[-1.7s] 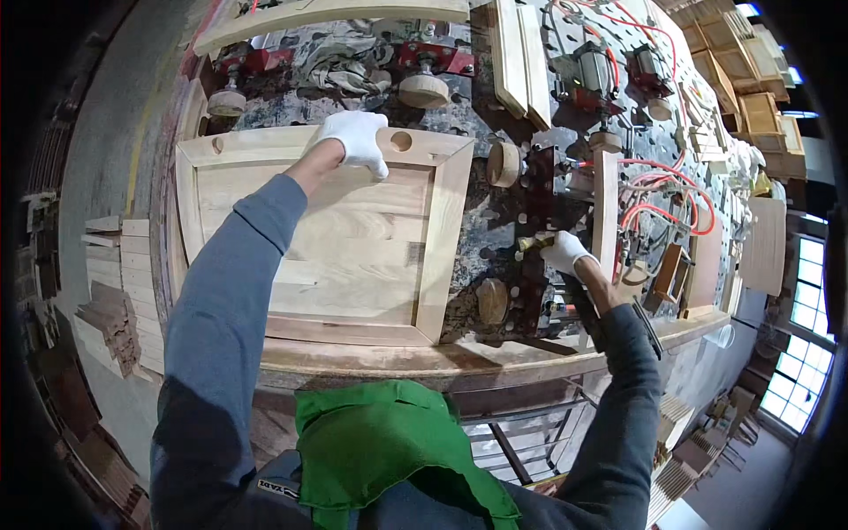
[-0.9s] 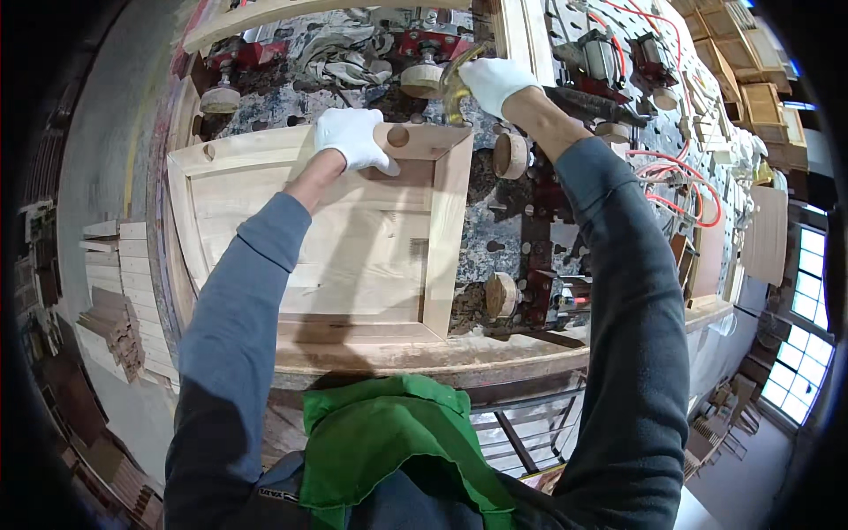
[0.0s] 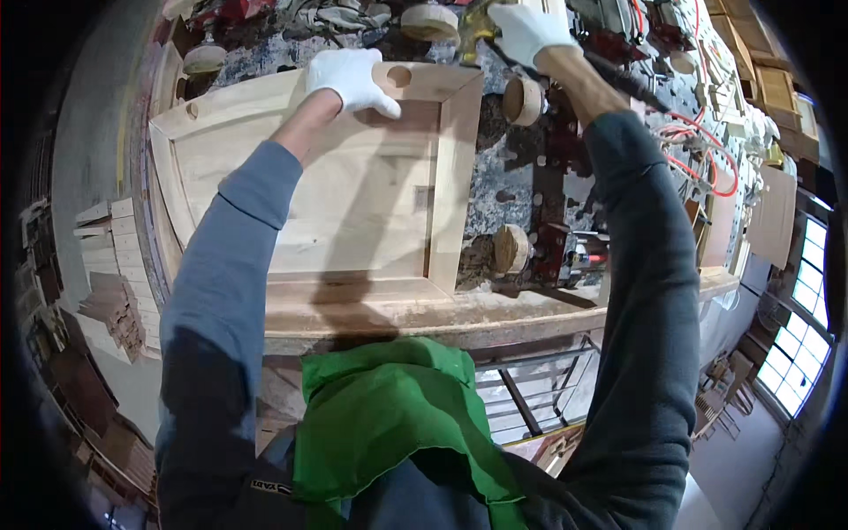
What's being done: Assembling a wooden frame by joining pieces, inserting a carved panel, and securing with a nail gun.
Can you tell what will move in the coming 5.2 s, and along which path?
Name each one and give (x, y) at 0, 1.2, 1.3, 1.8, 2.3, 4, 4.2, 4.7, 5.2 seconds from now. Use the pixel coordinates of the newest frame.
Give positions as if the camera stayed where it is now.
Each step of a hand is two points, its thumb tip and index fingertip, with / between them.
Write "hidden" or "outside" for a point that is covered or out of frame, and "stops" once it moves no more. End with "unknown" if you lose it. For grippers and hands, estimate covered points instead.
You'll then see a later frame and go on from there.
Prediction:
claw hammer: (563, 53) (527, 230) (518, 231) (529, 189) (501, 23) (568, 217) stops
yellow-green nail gun: (657, 277) (657, 277) (657, 277) (657, 277) (657, 277) (657, 277) (651, 279) (653, 273) (698, 273)
left hand: (390, 111)/(365, 82) (385, 110)/(368, 77) (384, 109)/(367, 76) (383, 113)/(363, 82) (387, 113)/(365, 85) (397, 108)/(383, 82) (381, 107)/(363, 76) (380, 111)/(365, 78) (386, 114)/(373, 79)
right hand: (499, 46)/(500, 32) (507, 194)/(512, 199) (503, 197)/(508, 201) (506, 150)/(509, 149) (479, 30)/(481, 22) (650, 253)/(664, 244) (630, 285)/(649, 275) (645, 282)/(660, 266) (687, 289)/(693, 278)

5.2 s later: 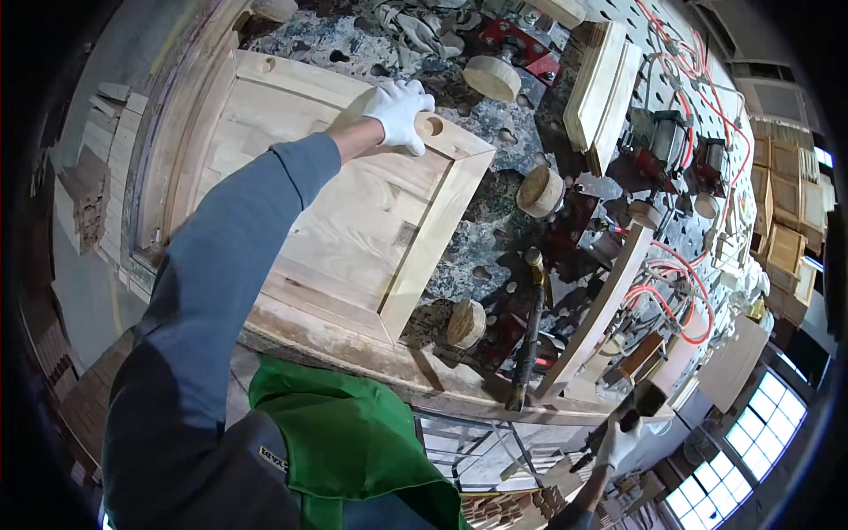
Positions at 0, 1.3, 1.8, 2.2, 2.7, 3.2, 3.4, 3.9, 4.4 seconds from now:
claw hammer: (534, 322) (534, 322) (534, 322) (534, 322) (534, 322) (534, 322) (540, 332) (471, 428) (416, 434)
yellow-green nail gun: (633, 411) (495, 178) (513, 247) (581, 445) (599, 380) (593, 396) (590, 404) stops
wooden framed door panel: (338, 199) (315, 190) (315, 190) (315, 190) (315, 190) (315, 190) (315, 190) (319, 209) (320, 215)
left hand: (414, 150)/(420, 111) (487, 209)/(477, 171) (438, 176)/(434, 144) (349, 252)/(346, 212) (306, 281)/(305, 261) (312, 291)/(310, 276) (349, 279)/(363, 269) (411, 269)/(422, 275) (413, 265)/(427, 273)
right hand: (617, 420)/(627, 412) (489, 203)/(489, 212) (512, 262)/(513, 271) (570, 452)/(567, 453) (592, 392)/(599, 386) (598, 337)/(601, 326) (538, 309)/(547, 309) (470, 397)/(478, 386) (423, 404)/(427, 396)

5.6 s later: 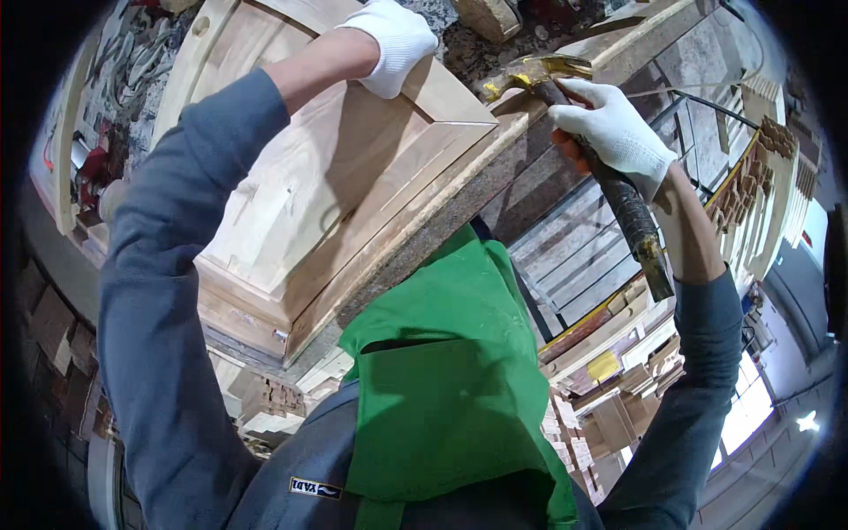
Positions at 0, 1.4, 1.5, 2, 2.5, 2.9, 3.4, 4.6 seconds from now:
claw hammer: (596, 156) (614, 185) (609, 189) (607, 209) (591, 204) (560, 145) (549, 131) outside
wooden framed door panel: (318, 152) (302, 145) (303, 151) (300, 145) (304, 144) (295, 147) (288, 145) (283, 173)
left hand: (397, 72)/(400, 52) (400, 63)/(407, 50) (399, 63)/(405, 50) (400, 64)/(407, 51) (401, 62)/(405, 51) (423, 39)/(410, 39) (422, 40)/(409, 41) (413, 47)/(404, 48)
right hand: (563, 112)/(548, 106) (588, 140)/(576, 119) (589, 150)/(580, 120) (590, 174)/(595, 137) (577, 178)/(581, 141) (532, 105)/(523, 102) (516, 93)/(512, 100) outside

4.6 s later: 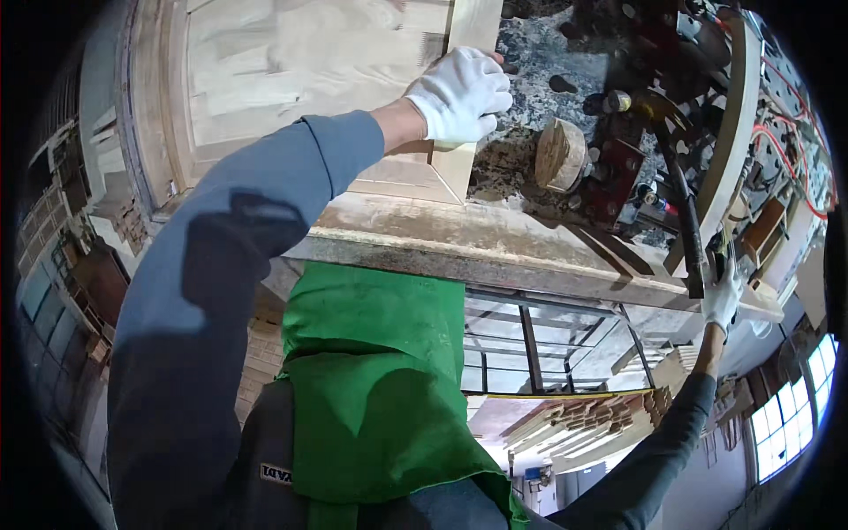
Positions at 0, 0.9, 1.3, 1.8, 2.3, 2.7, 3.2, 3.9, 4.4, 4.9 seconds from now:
yellow-green nail gun: (723, 258) (517, 379) (395, 237) (403, 231) (403, 225) (432, 230) (409, 115) (398, 111) (373, 105) (373, 105)
wooden framed door panel: (311, 73) (354, 53) (349, 58) (346, 62) (347, 55) (366, 74) stops
left hand: (500, 112)/(495, 104) (518, 125)/(513, 117) (515, 130)/(514, 124) (516, 132)/(516, 129) (518, 134)/(516, 133) (526, 126)/(521, 132) (394, 112)/(406, 97) outside outside outside
right hand: (716, 272)/(730, 260) (529, 404)/(494, 388) (398, 227)/(406, 219) (408, 217)/(419, 213) (414, 219)/(418, 213) (468, 233)/(430, 239) (436, 184)/(471, 94) (402, 162)/(431, 96) outside outside

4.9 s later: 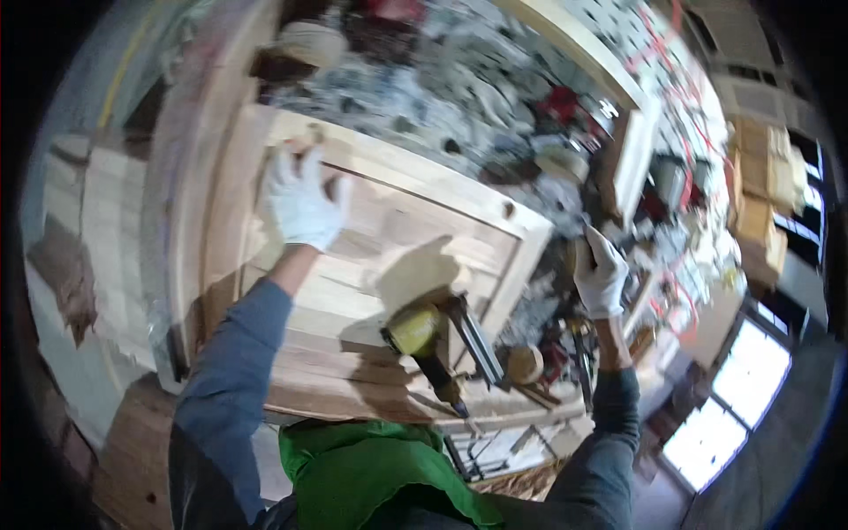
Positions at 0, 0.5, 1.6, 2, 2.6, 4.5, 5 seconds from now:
claw hammer: (582, 360) (581, 349) (557, 324) (559, 321) (560, 312) hidden hidden
yellow-green nail gun: (435, 344) (435, 344) (435, 344) (435, 344) (435, 344) (317, 146) (295, 144)
wooden framed door panel: (378, 258) (378, 258) (361, 263) (360, 262) (361, 261) (342, 277) (342, 277)
left hand: (346, 178)/(325, 144) (328, 161)/(308, 136) (421, 188)/(421, 148) (423, 189)/(424, 149) (424, 186)/(423, 147) (323, 184)/(300, 154) (314, 178)/(298, 159)
right hand: (587, 246)/(590, 233) (580, 346)/(587, 346) (547, 300)/(546, 302) (546, 301)/(546, 302) (547, 297)/(547, 296) (310, 170)/(313, 163) (291, 167)/(294, 158)

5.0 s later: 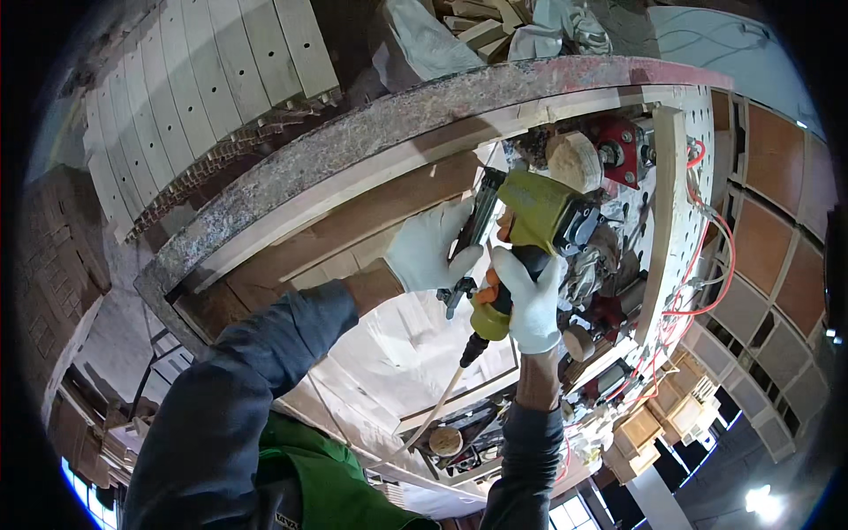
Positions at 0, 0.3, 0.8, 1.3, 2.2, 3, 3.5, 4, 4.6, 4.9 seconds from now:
yellow-green nail gun: (519, 242) (516, 258) (422, 398) (418, 391) (410, 394) (410, 394) (410, 394) (413, 388) (410, 382) (414, 395)
wooden framed door panel: (404, 311) (404, 311) (404, 311) (404, 311) (408, 293) (411, 284) (413, 282) (394, 267) stops
left hand: (472, 248)/(474, 218) (473, 254)/(473, 223) (388, 393)/(386, 381) (336, 326)/(330, 303) (327, 328)/(321, 320) (326, 335)/(324, 321) (362, 336)/(352, 318) (339, 368)/(339, 346) (341, 327)/(349, 300) (529, 286)/(563, 265)
right hand: (499, 252)/(500, 241) (500, 270)/(501, 255) (411, 411)/(437, 387) (398, 390)/(431, 372) (518, 287)/(539, 280) (513, 286)/(535, 283) (513, 288)/(535, 279) (407, 411)/(437, 400) (402, 411)/(419, 395) (444, 428)/(462, 418)

